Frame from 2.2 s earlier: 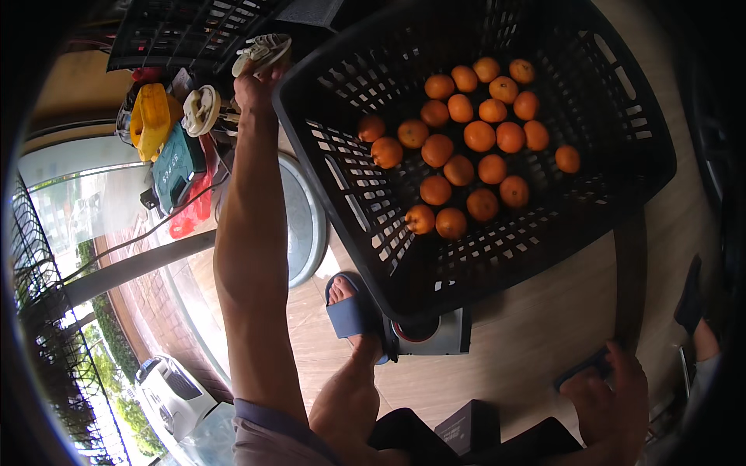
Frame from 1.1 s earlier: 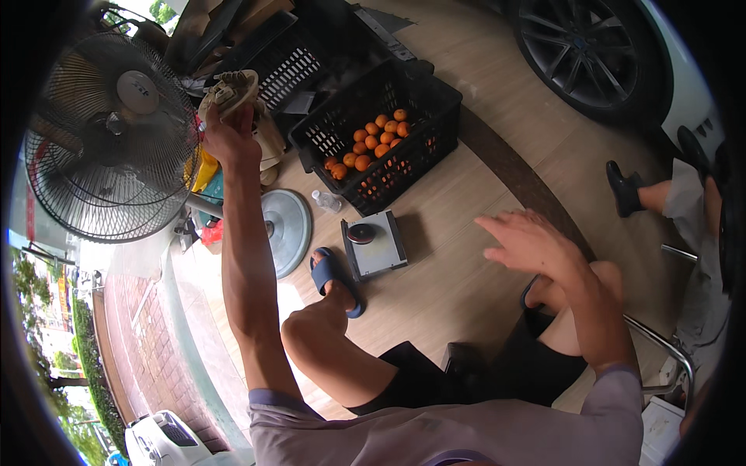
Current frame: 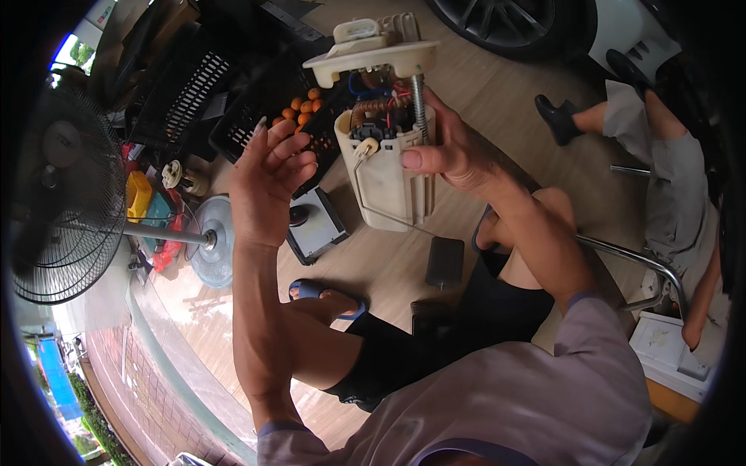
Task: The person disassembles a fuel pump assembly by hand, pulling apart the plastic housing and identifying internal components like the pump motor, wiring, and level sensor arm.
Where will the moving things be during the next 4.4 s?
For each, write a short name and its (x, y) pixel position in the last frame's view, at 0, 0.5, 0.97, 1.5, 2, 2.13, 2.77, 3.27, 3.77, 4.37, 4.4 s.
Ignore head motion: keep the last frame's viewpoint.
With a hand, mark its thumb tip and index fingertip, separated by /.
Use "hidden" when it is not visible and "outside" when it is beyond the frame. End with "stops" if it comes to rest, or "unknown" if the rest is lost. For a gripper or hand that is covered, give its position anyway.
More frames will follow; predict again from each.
cream plastic fuel pump assembly: (382, 126) (398, 129) (388, 156) (353, 177) (350, 170) (353, 170) (371, 158) (371, 157) (367, 146) (387, 143) (387, 142)
left hand: (256, 134)/(289, 127) (350, 165)/(395, 132) (387, 216)/(387, 168) (382, 226)/(352, 173) (386, 207)/(354, 173) (392, 205)/(356, 172) (406, 200)/(357, 164) (402, 208)/(331, 155) (393, 198)/(318, 145) (407, 193)/(336, 137) (407, 192)/(336, 137)
right hand: (405, 164)/(378, 88) (443, 140)/(385, 85) (432, 187)/(385, 130) (399, 156)/(388, 129) (404, 154)/(396, 135) (406, 151)/(397, 131) (413, 141)/(405, 129) (408, 137)/(402, 128) (399, 130)/(392, 110) (405, 148)/(386, 106) (406, 147)/(387, 105)

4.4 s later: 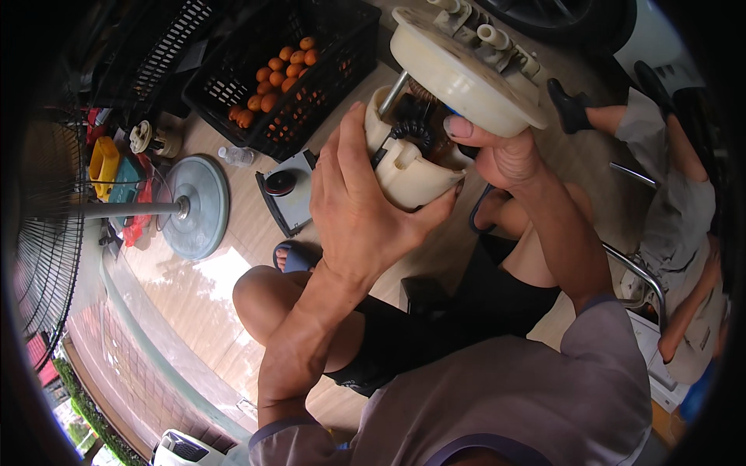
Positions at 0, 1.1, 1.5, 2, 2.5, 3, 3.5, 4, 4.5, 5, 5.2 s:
cream plastic fuel pump assembly: (429, 122) (502, 152) (519, 170) (424, 128) (349, 153) (300, 167) (307, 135) (361, 153) (359, 172) (385, 172) (392, 166)
left hand: (440, 186)/(360, 106) (454, 216)/(457, 147) (498, 247)/(488, 165) (455, 237)/(375, 102) (404, 232)/(297, 134) (359, 233)/(276, 152) (360, 204)/(291, 131) (405, 240)/(334, 132) (402, 271)/(336, 137) (409, 293)/(343, 134) (414, 292)/(350, 132)
right hand: (455, 135)/(435, 73) (498, 111)/(460, 64) (528, 129)/(485, 84) (510, 77)/(487, 64) (385, 156)/(361, 103) (316, 158)/(298, 114) (331, 82)/outside (396, 149)/outside (390, 158)/outside (417, 158)/outside (425, 144)/outside

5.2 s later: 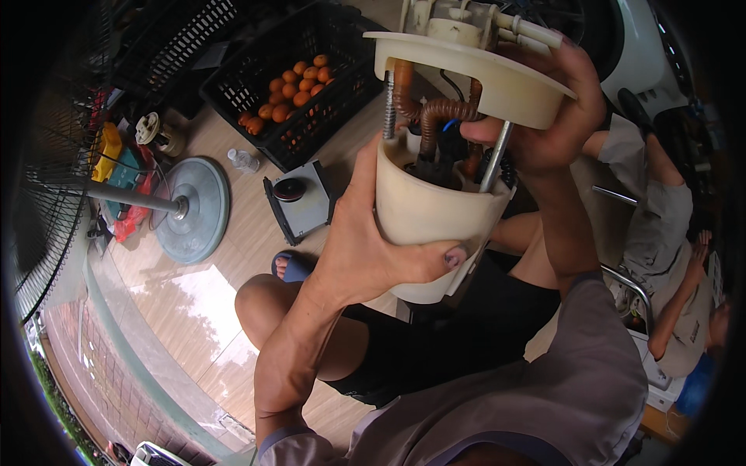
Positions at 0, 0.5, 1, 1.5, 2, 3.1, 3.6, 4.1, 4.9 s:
cream plastic fuel pump assembly: (448, 151) (453, 149) (458, 153) (461, 152) (444, 143) (431, 114) (434, 106) (419, 106) (423, 120)
left hand: (463, 255)/(400, 128) (469, 253)/(412, 129) (477, 248)/(426, 140) (477, 239)/(434, 149) (468, 232)/(420, 142) (460, 197)/(362, 101) (453, 191)/(345, 94) (444, 194)/(335, 97) (450, 200)/(358, 106)
right hand: (469, 139)/(565, 38) (449, 123)/(554, 42) (460, 109)/(532, 38) (449, 82)/(523, 25) (454, 111)/(516, 8) (495, 133)/(489, 24) (457, 122)/(515, 20) (436, 123)/(467, 14) (439, 129)/(443, 58)

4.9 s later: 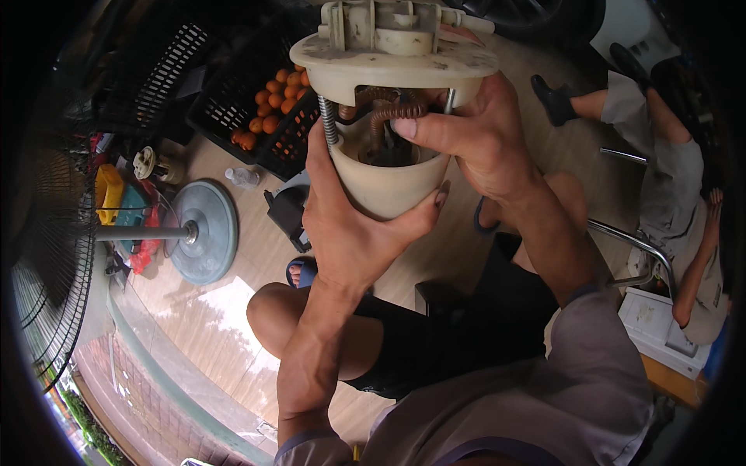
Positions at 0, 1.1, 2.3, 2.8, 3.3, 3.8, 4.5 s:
cream plastic fuel pump assembly: (390, 119) (379, 137) (399, 137) (381, 139) (383, 150) (368, 141) (380, 125)
left hand: (435, 197)/(323, 116) (420, 197)/(332, 143) (437, 201)/(351, 140) (426, 195)/(333, 139) (424, 197)/(351, 147) (422, 193)/(333, 139) (362, 152)/(330, 128)
right hand: (405, 126)/(400, 48) (403, 135)/(366, 98) (453, 155)/(420, 90) (420, 141)/(385, 95) (427, 115)/(399, 93) (427, 156)/(373, 100) (420, 173)/(392, 78)

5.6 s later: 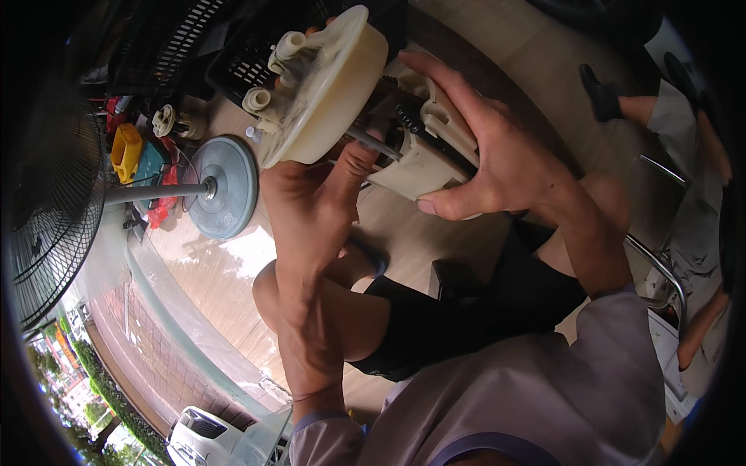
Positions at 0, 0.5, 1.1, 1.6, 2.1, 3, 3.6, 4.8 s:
cream plastic fuel pump assembly: (385, 119) (383, 127) (384, 133) (374, 140) (375, 140) (383, 152) (395, 141) (389, 172)
left hand: (374, 136)/(352, 101) (376, 138)/(370, 113) (379, 149)/(370, 113) (391, 166)/(362, 115) (382, 154)/(364, 118) (373, 153)/(375, 152) (329, 167)/(206, 139) (359, 155)/(244, 102)
right hand: (435, 200)/(403, 60) (438, 191)/(409, 63) (443, 196)/(408, 71) (433, 210)/(398, 80) (432, 212)/(392, 83) (433, 219)/(389, 98) (461, 204)/(407, 84) (457, 234)/(400, 105)

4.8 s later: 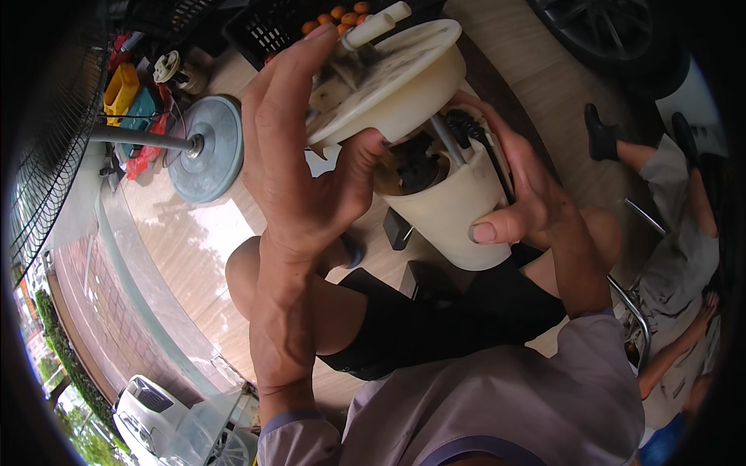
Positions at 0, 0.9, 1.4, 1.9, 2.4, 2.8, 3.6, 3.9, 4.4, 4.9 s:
cream plastic fuel pump assembly: (425, 151) (402, 143) (408, 147) (394, 141) (386, 148) (398, 159) (456, 217) (445, 234) (446, 332) (454, 354)
left hand: (398, 128)/(307, 34) (359, 90)/(271, 31) (360, 124)/(292, 28) (349, 127)/(287, 25) (335, 121)/(276, 35) (333, 130)/(270, 47) (423, 177)/(335, 52) (414, 182)/(350, 65) (433, 296)/(404, 196) (438, 332)/(450, 287)
right hand: (480, 227)/(435, 95) (461, 207)/(418, 84) (466, 211)/(426, 83) (443, 211)/(424, 84) (440, 219)/(422, 85) (451, 227)/(420, 93) (501, 231)/(449, 61) (460, 217)/(444, 69) (452, 292)/(465, 232) (459, 331)/(471, 304)

